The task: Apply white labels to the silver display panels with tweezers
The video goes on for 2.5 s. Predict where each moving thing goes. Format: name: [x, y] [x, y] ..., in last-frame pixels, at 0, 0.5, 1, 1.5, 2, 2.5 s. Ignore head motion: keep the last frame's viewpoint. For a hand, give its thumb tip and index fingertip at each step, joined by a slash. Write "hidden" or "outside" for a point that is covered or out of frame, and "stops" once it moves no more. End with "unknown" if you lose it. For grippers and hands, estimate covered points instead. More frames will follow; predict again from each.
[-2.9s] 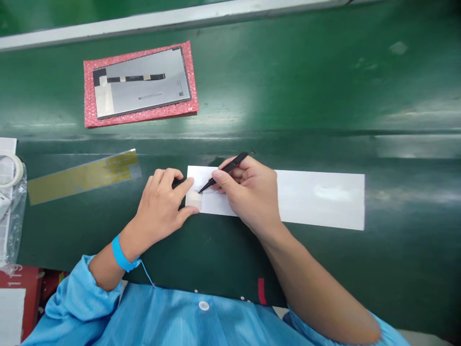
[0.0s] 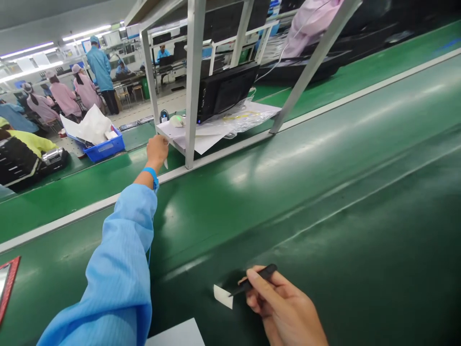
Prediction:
black tweezers: [254, 280] [256, 279] [258, 321] [229, 339] outside outside
small white label: [223, 296] [224, 289] [231, 319] [232, 345] outside hidden
curled white backing sheets: hidden [170, 137] [90, 208] [79, 301] [67, 332] outside
left hand: [174, 143]/[169, 143] [147, 144]/[145, 147] [69, 227]/[73, 219] outside/[67, 320] outside outside
right hand: [247, 269]/[247, 272] [248, 265]/[249, 267] [235, 278]/[243, 285] [228, 296]/[223, 270] [238, 305]/[235, 280] outside

